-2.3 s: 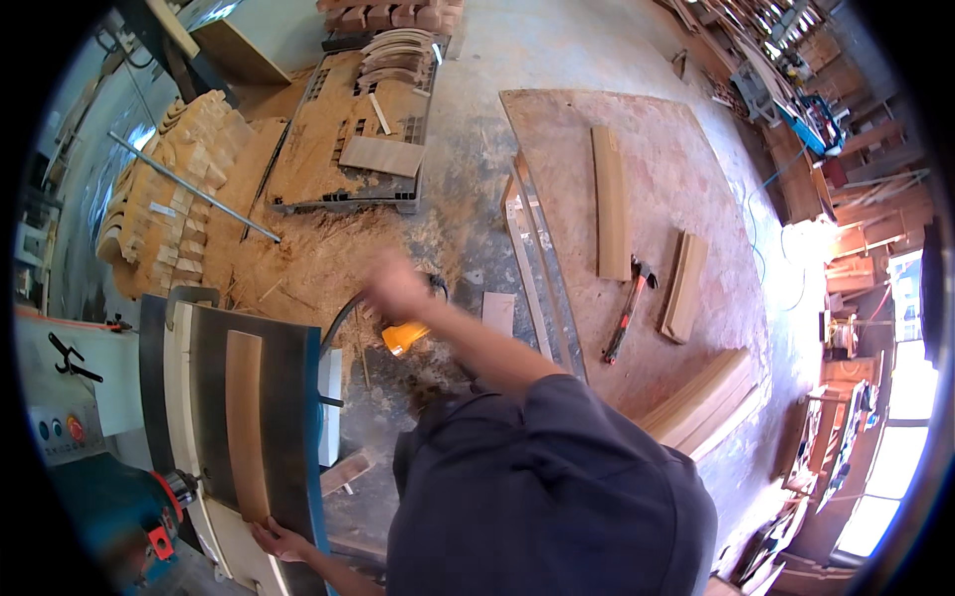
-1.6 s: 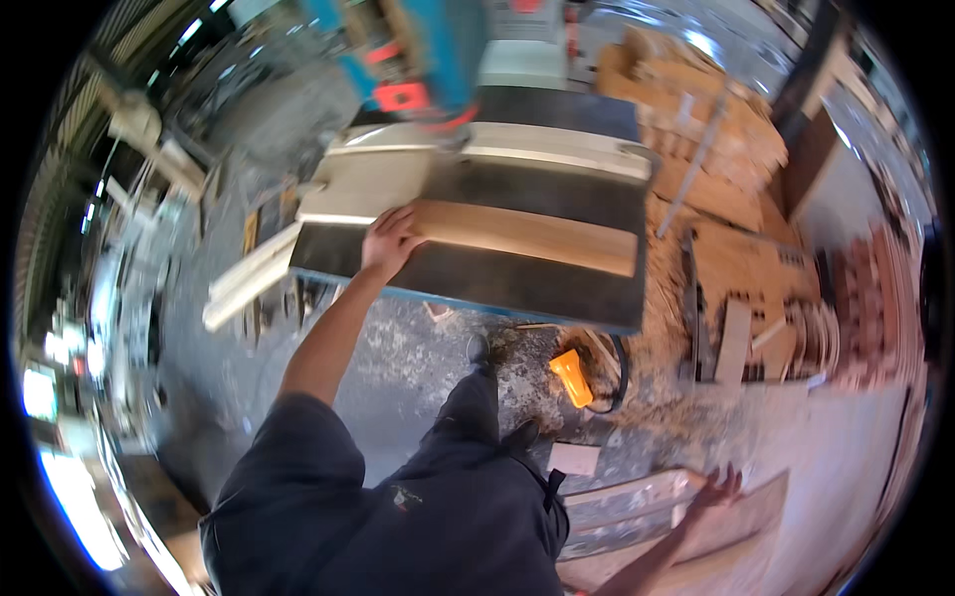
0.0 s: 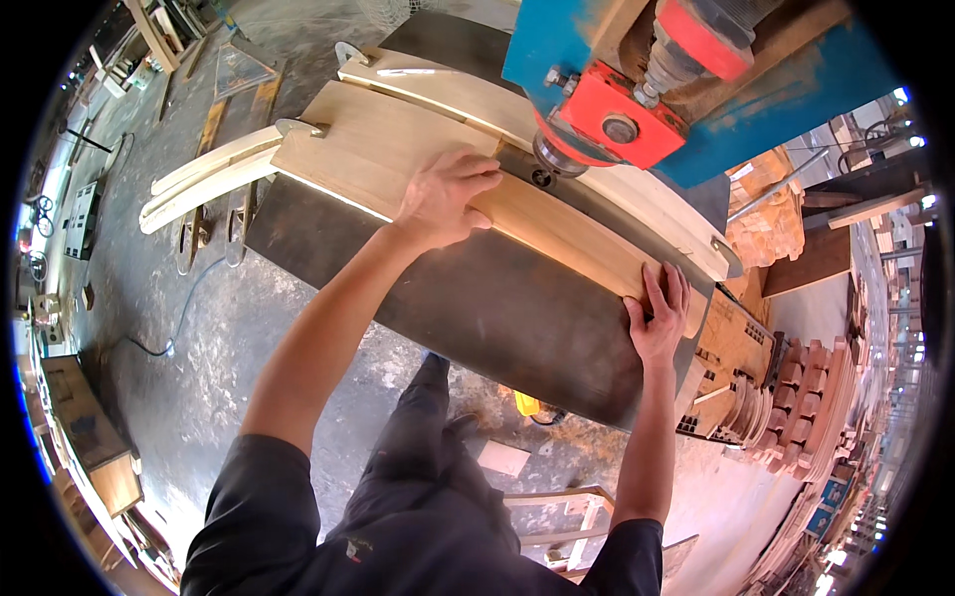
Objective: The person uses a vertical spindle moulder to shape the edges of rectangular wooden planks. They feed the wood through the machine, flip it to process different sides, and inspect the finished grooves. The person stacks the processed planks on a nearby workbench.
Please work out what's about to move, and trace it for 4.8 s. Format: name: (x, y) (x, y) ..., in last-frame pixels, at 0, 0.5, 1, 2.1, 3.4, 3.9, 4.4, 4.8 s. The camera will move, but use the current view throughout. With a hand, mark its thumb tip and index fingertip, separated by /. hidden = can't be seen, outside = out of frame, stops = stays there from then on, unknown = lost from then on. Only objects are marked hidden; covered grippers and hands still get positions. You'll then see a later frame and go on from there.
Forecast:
curved wooden plank: (589, 241) (594, 240) (594, 236) (597, 227) (597, 219) stops
left hand: (482, 221)/(496, 179) (486, 210)/(500, 170) (488, 211)/(501, 168) (492, 202)/(508, 161) (496, 195)/(513, 155) (499, 191)/(514, 152) stops
right hand: (630, 296)/(647, 266) (634, 287)/(652, 257) (635, 285)/(653, 256) (639, 280)/(655, 249) (640, 272)/(656, 241) stops

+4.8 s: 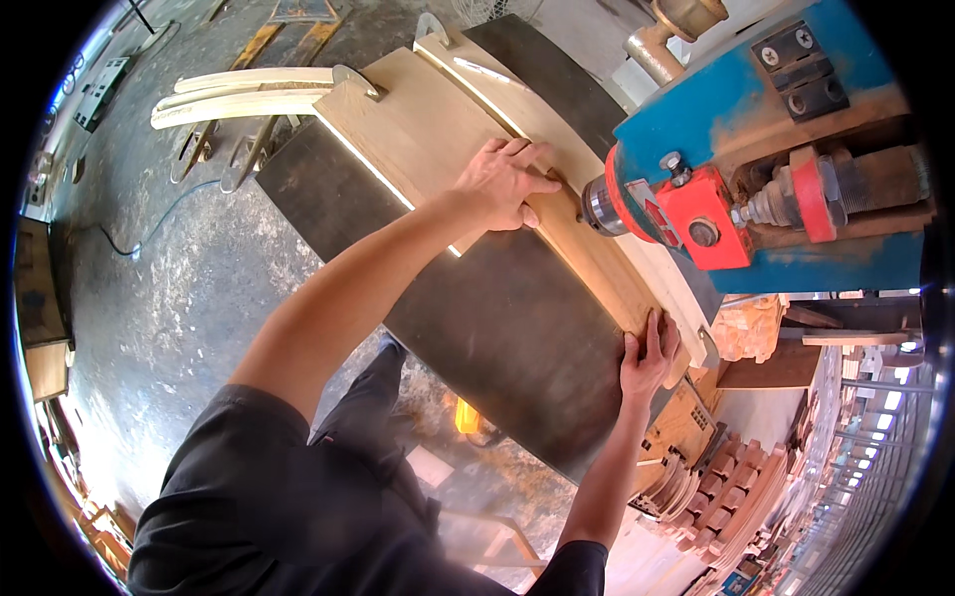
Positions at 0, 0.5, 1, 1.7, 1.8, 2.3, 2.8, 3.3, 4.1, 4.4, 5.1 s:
left hand: (531, 219)/(557, 185) (531, 217)/(557, 185) (524, 212)/(543, 179) (504, 203)/(519, 172) (508, 210)/(523, 178) (563, 298)/(549, 255) (590, 274)/(552, 240) (586, 277)/(549, 241) (599, 291)/(566, 256) (603, 297)/(570, 261) (613, 307)/(579, 272)
right hand: (630, 333)/(653, 311) (630, 330)/(653, 311) (627, 328)/(651, 309) (618, 323)/(642, 303) (613, 325)/(628, 302) (615, 317)/(623, 292) (618, 324)/(618, 288) (617, 323)/(616, 291) (624, 336)/(624, 304) (627, 340)/(628, 309) (633, 348)/(635, 318)

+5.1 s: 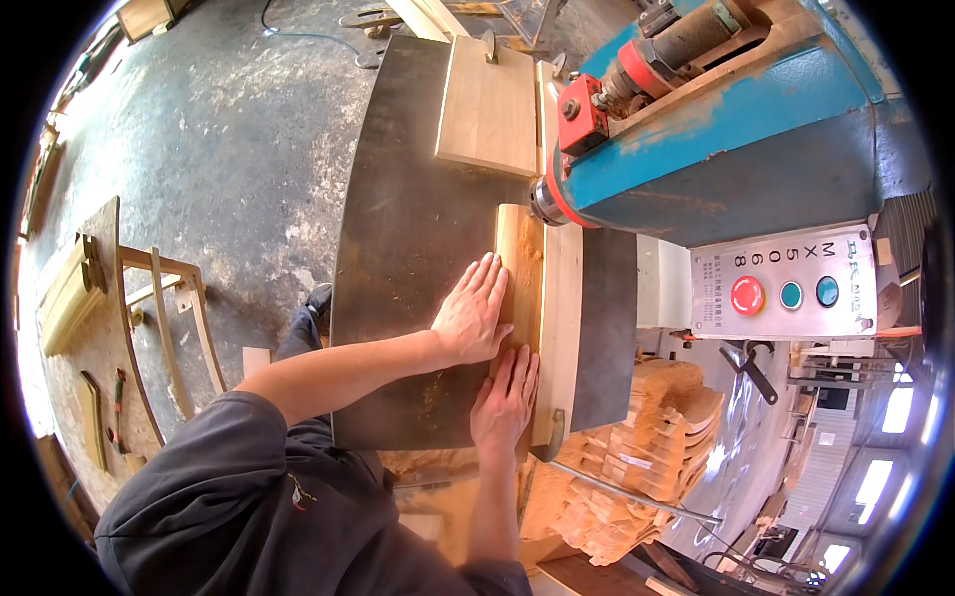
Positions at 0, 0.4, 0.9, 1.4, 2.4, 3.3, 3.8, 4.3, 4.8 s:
curved wooden plank: (522, 314) (521, 328) (502, 373) (480, 463) (453, 363) (432, 400) stops
left hand: (503, 325)/(501, 268) (504, 338)/(502, 282) (472, 369)/(480, 329) (438, 388)/(452, 361) (187, 415)/(184, 405) (318, 268)/(327, 265) (322, 283)/(327, 295) (316, 272)/(312, 279) (306, 269)/(306, 270)
right hand: (490, 379)/(512, 351) (490, 392)/(512, 362) (478, 482)/(508, 450) (445, 556)/(447, 532) (465, 457)/(494, 431) (500, 555)/(499, 559) (257, 498)/(252, 495) (292, 502)/(287, 497) (335, 540)/(331, 536)

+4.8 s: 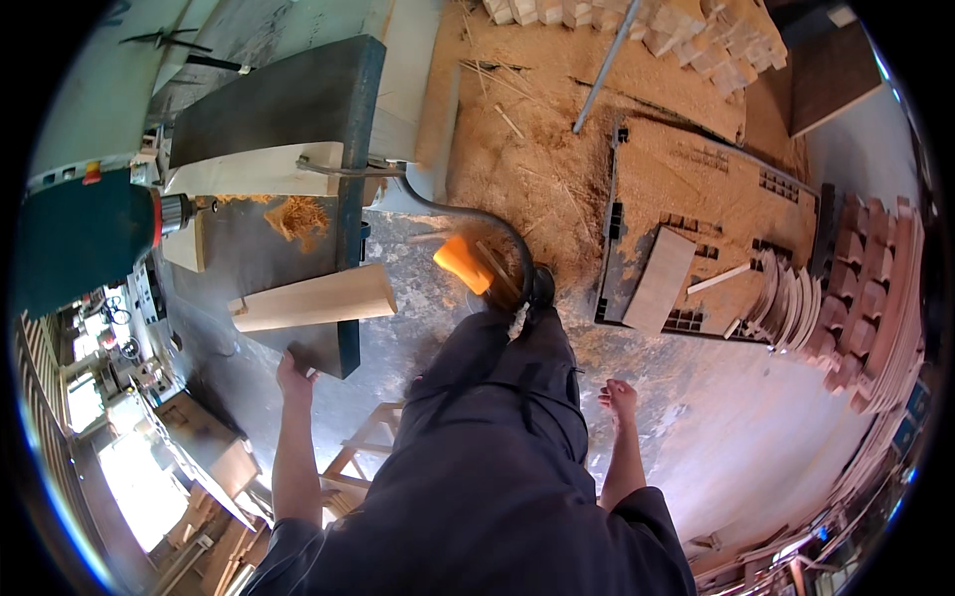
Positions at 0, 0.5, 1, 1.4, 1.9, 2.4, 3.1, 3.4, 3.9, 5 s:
left hand: (283, 346)/(296, 342) (291, 340)/(302, 334) (311, 314)/(322, 308) (417, 449)/(422, 449) (477, 493)/(473, 491) (447, 482)/(438, 479) (259, 428)/(261, 427) (280, 417)/(276, 411) (249, 389)/(249, 381) (266, 234)/(261, 231)
right hand: (607, 378)/(605, 379) (632, 341)/(632, 342) (610, 305)/(610, 309) (516, 262)/(523, 264) (511, 296)/(516, 299) (546, 299)/(556, 296) (417, 312)/(428, 306) (385, 315)/(396, 313) (327, 287)/(334, 287) (362, 163)/(375, 161)

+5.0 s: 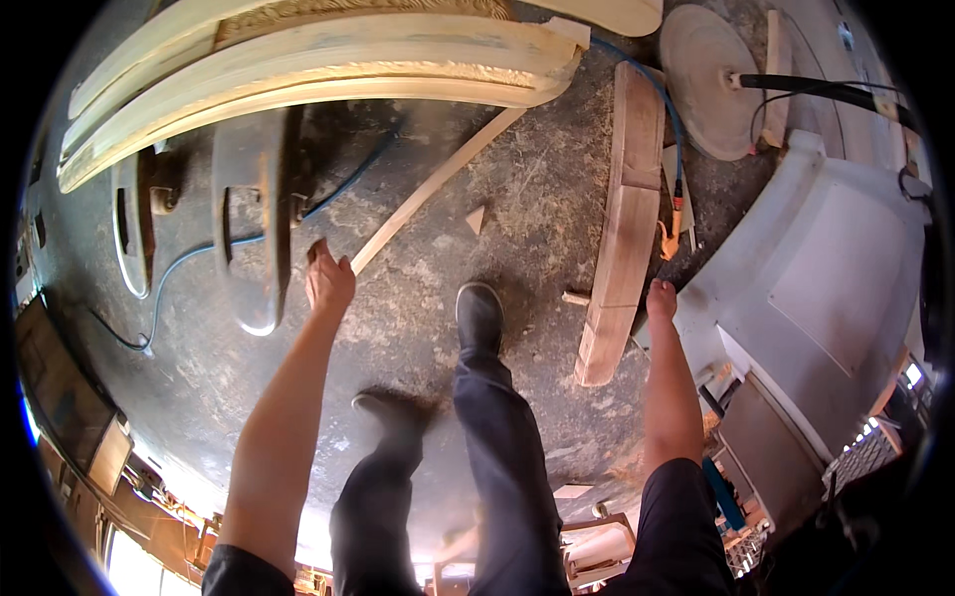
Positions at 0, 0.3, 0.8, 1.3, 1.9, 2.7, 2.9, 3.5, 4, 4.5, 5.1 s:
orange air blow gun with blue hose: (671, 235) (671, 235) (665, 226) (635, 298) hidden hidden hidden outside outside outside outside
left hand: (341, 258)/(321, 236) (342, 227)/(329, 213) (335, 396)/(332, 396) (293, 449)/(279, 415) outside outside outside outside outside outside outside
right hand: (652, 276)/(660, 281) (650, 273)/(656, 272) (659, 258)/(659, 263) (610, 315)/(614, 309) unknown

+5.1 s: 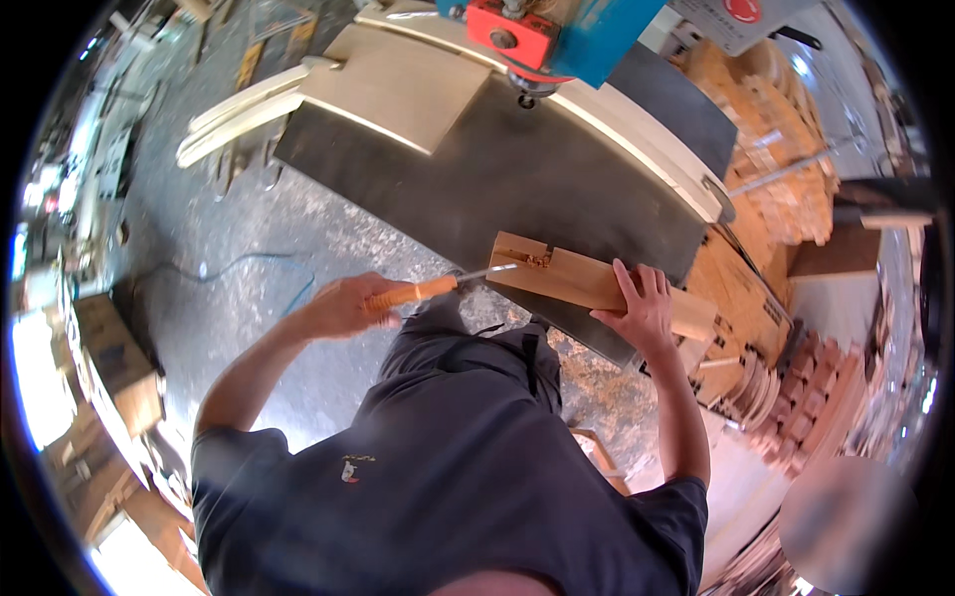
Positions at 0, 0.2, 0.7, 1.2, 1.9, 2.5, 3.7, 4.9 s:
curved wooden plank: (600, 285) (609, 286) (621, 275) (637, 259) (639, 268) (653, 232) (643, 202) (633, 197)
orange air blow gun with blue hose: (415, 292) (424, 303) (440, 373) outside (451, 592) (515, 568) stops
left hand: (396, 319)/(406, 287) (413, 330)/(392, 320) (451, 374)/(435, 364) (375, 587)/(371, 583) (440, 544)/(438, 548) (630, 204)/(585, 192) (618, 184)/(575, 172) (534, 147)/(506, 135)
right hand: (601, 312)/(617, 262) (601, 309)/(618, 260) (626, 293)/(638, 248) (644, 285)/(665, 241) (639, 285)/(657, 242) (686, 297)/(687, 273) (692, 265)/(692, 247) (687, 264)/(689, 245)

